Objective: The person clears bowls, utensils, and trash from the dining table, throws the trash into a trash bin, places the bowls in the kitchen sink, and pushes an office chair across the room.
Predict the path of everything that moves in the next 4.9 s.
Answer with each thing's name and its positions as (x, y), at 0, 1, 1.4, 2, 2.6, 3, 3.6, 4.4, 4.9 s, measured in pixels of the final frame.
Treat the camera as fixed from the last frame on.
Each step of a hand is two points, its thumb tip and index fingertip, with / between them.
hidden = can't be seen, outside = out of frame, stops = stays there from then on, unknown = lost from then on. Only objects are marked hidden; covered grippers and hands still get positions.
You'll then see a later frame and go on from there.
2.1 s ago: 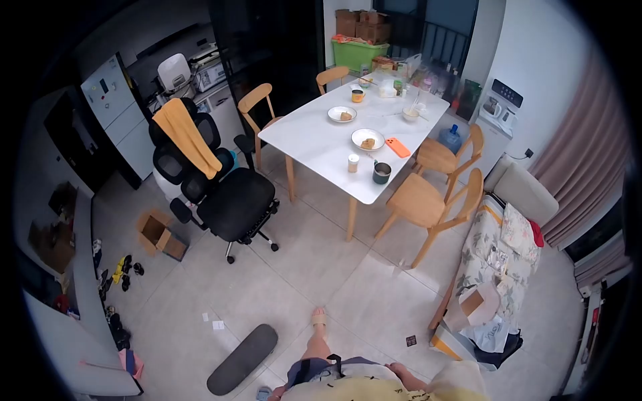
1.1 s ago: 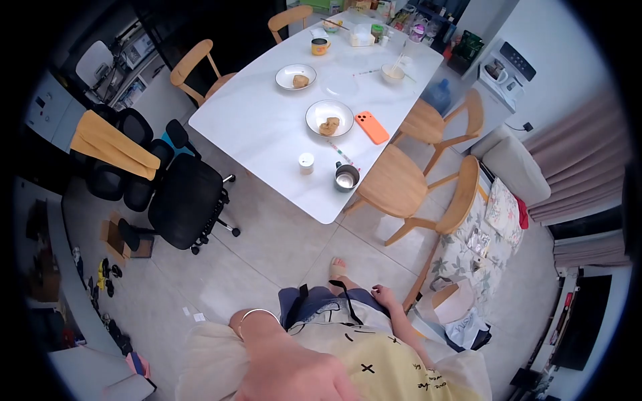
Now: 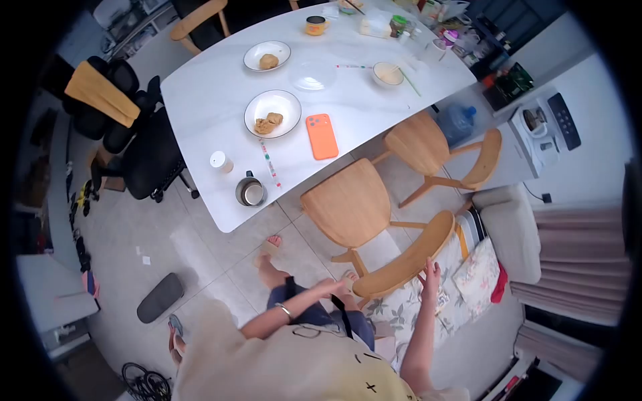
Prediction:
wooden dining chair: (371, 229) (359, 210) (346, 199) (353, 188) stops
printed chopstick wrapper: (271, 163) (271, 163) (271, 163) (271, 163) (299, 122) (350, 47) (345, 75) stops
printed chopstick wrapper: (352, 66) (352, 66) (352, 66) (352, 66) (344, 65) (341, 37) (350, 74) stops
pair of metal chopsticks: (355, 7) (355, 7) (355, 7) (355, 7) (355, 7) (355, 7) (355, 7) (375, 5) outside
left hand: (346, 281)/(338, 286) (320, 243)/(331, 238) (296, 214)/(304, 211) (281, 162)/(268, 162) (312, 131)/(309, 134) (356, 53)/(352, 52) (343, 79)/(345, 80) stops
right hand: (431, 261)/(434, 261) (404, 208)/(401, 205) (376, 186)/(374, 185) (392, 107)/(392, 111) (351, 62)/(352, 62) (353, 31)/(351, 31) outside outside outside

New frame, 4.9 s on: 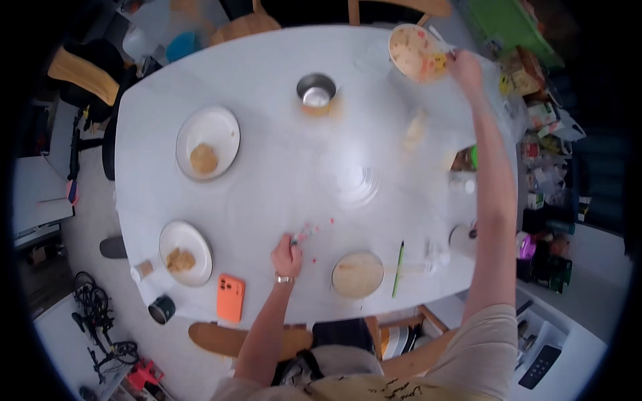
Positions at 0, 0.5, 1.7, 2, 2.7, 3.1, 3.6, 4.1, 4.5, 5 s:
printed chopstick wrapper: (301, 244) (283, 262) (270, 303) (286, 297) (303, 305) (293, 325) (248, 305) (253, 277) (258, 271) (258, 273)
printed chopstick wrapper: (312, 231) (291, 268) (267, 307) (283, 300) (305, 306) (290, 324) (247, 303) (257, 273) (257, 265) hidden
pair of metal chopsticks: (459, 60) (446, 224) (434, 301) (395, 296) (410, 314) (352, 358) (395, 270) (361, 256) (366, 241) (384, 75)
cartoon-patterned bowl: (418, 53) (377, 224) (317, 244) stops
pair of wooden chopsticks: (386, 267) (386, 267) (386, 267) (378, 267) (387, 304) (291, 329) (249, 315) (240, 274) (248, 268) (250, 264)
cream bowl: (358, 275) (358, 275) (358, 275) (358, 275) (358, 275) (358, 275) (357, 273) (315, 254) (314, 251) (314, 249)
left hand: (291, 245)/(293, 241) (285, 276)/(289, 279) (278, 327)/(279, 329) (292, 322)/(293, 322) (314, 330)/(314, 335) (299, 344)/(315, 352) (250, 321)/(261, 335) (251, 291)/(259, 301) (258, 280)/(267, 291) (261, 271)/(267, 289)
right hand: (447, 58)/(451, 59) (413, 208)/(418, 208) (432, 286)/(431, 276) (404, 273)/(402, 265) (400, 313)/(403, 314) (329, 369)/(321, 370) (382, 272)/(381, 267) (348, 259)/(349, 258) (340, 237)/(347, 234) (372, 60)/(376, 56)

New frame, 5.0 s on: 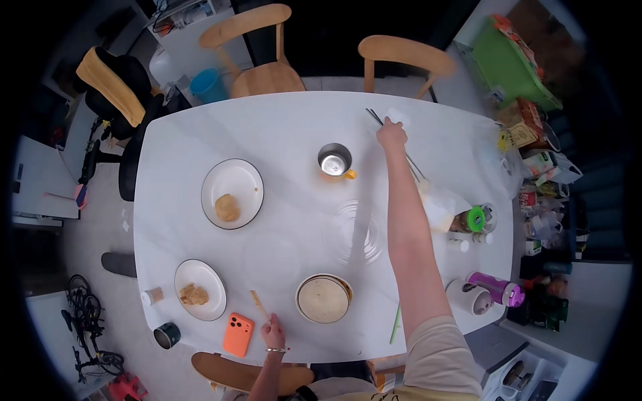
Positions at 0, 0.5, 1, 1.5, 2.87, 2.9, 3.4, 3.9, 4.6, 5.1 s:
printed chopstick wrapper: (268, 317) (268, 316) (255, 324) (235, 280) (185, 332) (185, 331) (183, 320) (184, 320) (179, 328) (184, 378)
pair of metal chopsticks: (394, 143) (383, 147) (325, 343) (396, 224) (242, 273) (234, 280) (203, 298) (246, 197) (363, 277) (350, 290)
cartoon-patterned bowl: (339, 289) (339, 289) (339, 289) (339, 289) (339, 289) (339, 289) (339, 289) (339, 289) (339, 289) (322, 298)
pair of wooden chopsticks: (261, 306) (260, 308) (251, 320) (241, 277) (189, 326) (189, 324) (188, 311) (188, 312) (181, 320) (189, 370)
white tissue: (398, 119) (375, 166) (281, 326) hidden (217, 333) (216, 331) (216, 324) (216, 324) (209, 327) (219, 382)
clear ridged plastic lid: (356, 232) (356, 232) (356, 232) (354, 229) (271, 264) stops
piece of fried pastry: (193, 295) (193, 295) (193, 295) (193, 295) (193, 295) (193, 295) (187, 294) (232, 184) (244, 189) (244, 189)
white dark-rimmed plate: (201, 290) (201, 290) (201, 290) (201, 290) (201, 290) (201, 290) (199, 286) (199, 289) (197, 294) (205, 346)
left hand: (271, 314)/(275, 330) (271, 314)/(275, 330) (271, 328)/(281, 334) (250, 291)/(247, 296) (202, 327)/(204, 326) (201, 325)/(203, 324) (201, 316)/(197, 310) (201, 316)/(197, 311) (198, 321)/(192, 315) (208, 371)/(201, 362)
right hand: (384, 130)/(388, 125) (383, 169)/(379, 162) (314, 340)/(308, 331) (389, 229)/(397, 231) (228, 279)/(228, 269) (220, 288)/(220, 277) (192, 306)/(180, 289) (223, 201)/(231, 179) (351, 285)/(357, 269) (344, 299)/(337, 286)

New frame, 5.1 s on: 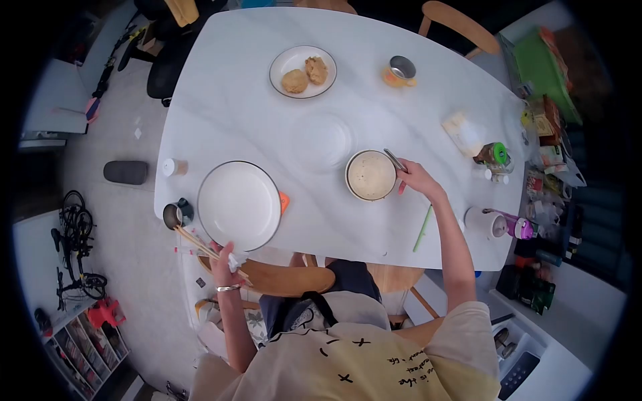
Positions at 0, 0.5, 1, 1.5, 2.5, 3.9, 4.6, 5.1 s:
printed chopstick wrapper: (196, 252) (219, 274) (234, 240) (283, 221) (269, 221) (367, 205) (382, 193) (375, 205)
printed chopstick wrapper: hidden hidden hidden hidden hidden (391, 192) (405, 187) (393, 199)
pair of metal chopsticks: (403, 167) (414, 190) (433, 208) (418, 222) (455, 241) (438, 263) (451, 248) (423, 253)
cartoon-patterned bowl: (371, 176) (374, 182) (399, 188) (370, 208) (358, 226) stops
pair of wooden chopsticks: (203, 246) (222, 265) (248, 233) (288, 215) (278, 218) (381, 201) (393, 192) (384, 200)
cream bowl: (371, 174) (374, 180) (401, 185) (370, 205) (332, 217) stops
white tissue: (237, 261) (261, 283) (281, 260) (314, 246) (296, 253) (401, 251) (401, 243) (401, 250)
crumpled white tissue: (452, 226) (452, 226) (452, 226) (452, 226) (452, 226) (452, 226) (438, 226) (440, 229)
white dark-rimmed plate: (239, 206) (267, 231) (304, 212) (338, 211) (329, 219) (326, 214) stops
green pen: (422, 228) (422, 228) (422, 228) (422, 228) (422, 228) (413, 218) (407, 229) (401, 218)
left hand: (230, 242)/(222, 233) (255, 267)/(249, 258) (283, 246)/(273, 228) (315, 236)/(304, 220) (305, 240)/(297, 223) (406, 233)/(407, 228) (416, 228)/(411, 230) (410, 227)/(405, 230)
right hand: (398, 173)/(390, 164) (402, 187)/(397, 184) (423, 202)/(420, 197) (406, 222)/(398, 207) (451, 236)/(455, 231) (422, 261)/(419, 255) (438, 240)/(441, 237) (418, 251)/(424, 240)

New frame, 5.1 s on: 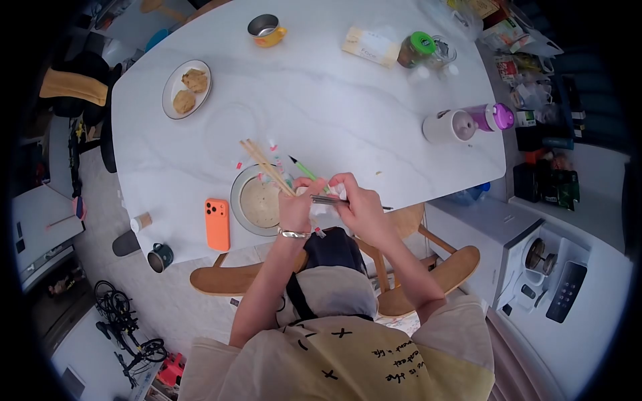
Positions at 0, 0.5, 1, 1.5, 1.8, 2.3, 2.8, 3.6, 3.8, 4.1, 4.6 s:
printed chopstick wrapper: (261, 177) (244, 170) (209, 220) (212, 227) (214, 231) (208, 234) (205, 238) (206, 230) (204, 234) stops
printed chopstick wrapper: (278, 160) (260, 149) (217, 204) (221, 206) (221, 211) (216, 215) (215, 224) (216, 211) (212, 217) stops
pair of metal chopsticks: (346, 203) (406, 151) (412, 163) (379, 188) (383, 194) (415, 184) (411, 177) (389, 194) (399, 163) (382, 194) (357, 223)
pair of wooden chopsticks: (268, 167) (255, 161) (213, 211) (218, 219) (218, 222) (211, 224) (206, 228) (211, 221) (207, 225) (208, 223) (205, 227)
white tissue: (318, 210) (305, 193) (258, 234) (262, 243) (260, 248) (252, 248) (245, 249) (251, 248) (246, 249) stops
crumpled white tissue: (377, 162) (385, 164) (391, 166) (374, 172) (380, 168) (396, 169) (406, 165) (375, 188) (382, 151) (365, 183) (345, 209)
green pen: (310, 173) (382, 105) (394, 99) stops
left hand: (317, 179)/(313, 186) (300, 163)/(301, 159) (249, 206)/(253, 201) (253, 217)/(257, 212) (253, 222)/(257, 218) (245, 224)/(249, 221) (238, 224)/(242, 223) (245, 221)/(249, 219) (240, 224)/(244, 222) stops
right hand: (339, 202)/(339, 187) (393, 138)/(395, 131) (406, 154)/(405, 139) (375, 183)/(377, 168) (380, 190)/(375, 173) (408, 174)/(409, 166) (408, 170)/(410, 162) (381, 186)/(379, 185) (390, 158)/(390, 157) (373, 187)/(373, 184) (346, 215)/(348, 209)

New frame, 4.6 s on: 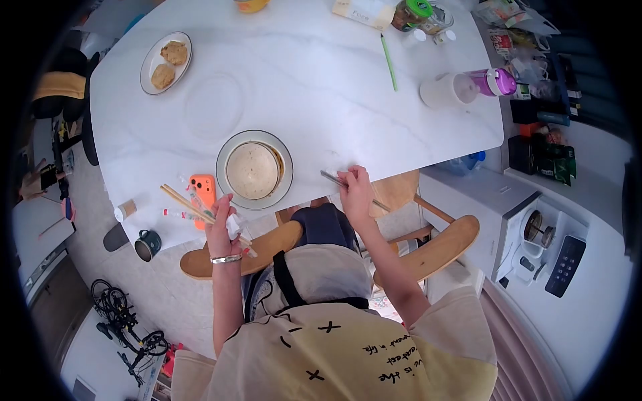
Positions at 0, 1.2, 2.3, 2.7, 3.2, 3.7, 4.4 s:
printed chopstick wrapper: (186, 215) (180, 227) (176, 231) (209, 208) (171, 171) (168, 133) (153, 157)
printed chopstick wrapper: (196, 196) (186, 206) (180, 211) hidden hidden hidden hidden
pair of metal chopsticks: (355, 190) (341, 198) (330, 210) (337, 186) (240, 83) (247, 75) (233, 71)
pair of wooden chopsticks: (189, 205) (184, 217) (181, 220) (208, 203) (175, 162) (172, 125) (154, 147)
white tissue: (234, 226) (228, 236) (222, 237) hidden hidden hidden (183, 107)
crumpled white tissue: (341, 175) (333, 182) (311, 193) (323, 158) (230, 102) (214, 106) (195, 103)
clear ridged plastic lid: (215, 103) (215, 103) (215, 103) (215, 103) (215, 103) (215, 103) (195, 105)
clear round plastic lid: (214, 104) (214, 104) (214, 104) (214, 104) (214, 104) (214, 104) (194, 106)
left hand: (225, 199)/(229, 196) (217, 209)/(223, 207) (213, 216)/(217, 216) (230, 207)/(228, 208) (198, 166)/(197, 171) (187, 132)/(188, 138) (180, 142)/(182, 143)
right hand: (342, 182)/(344, 176) (337, 187)/(336, 181) (320, 198)/(319, 191) (326, 164)/(323, 161) (231, 100)/(235, 97) (245, 84)/(251, 83) (222, 87)/(223, 88)

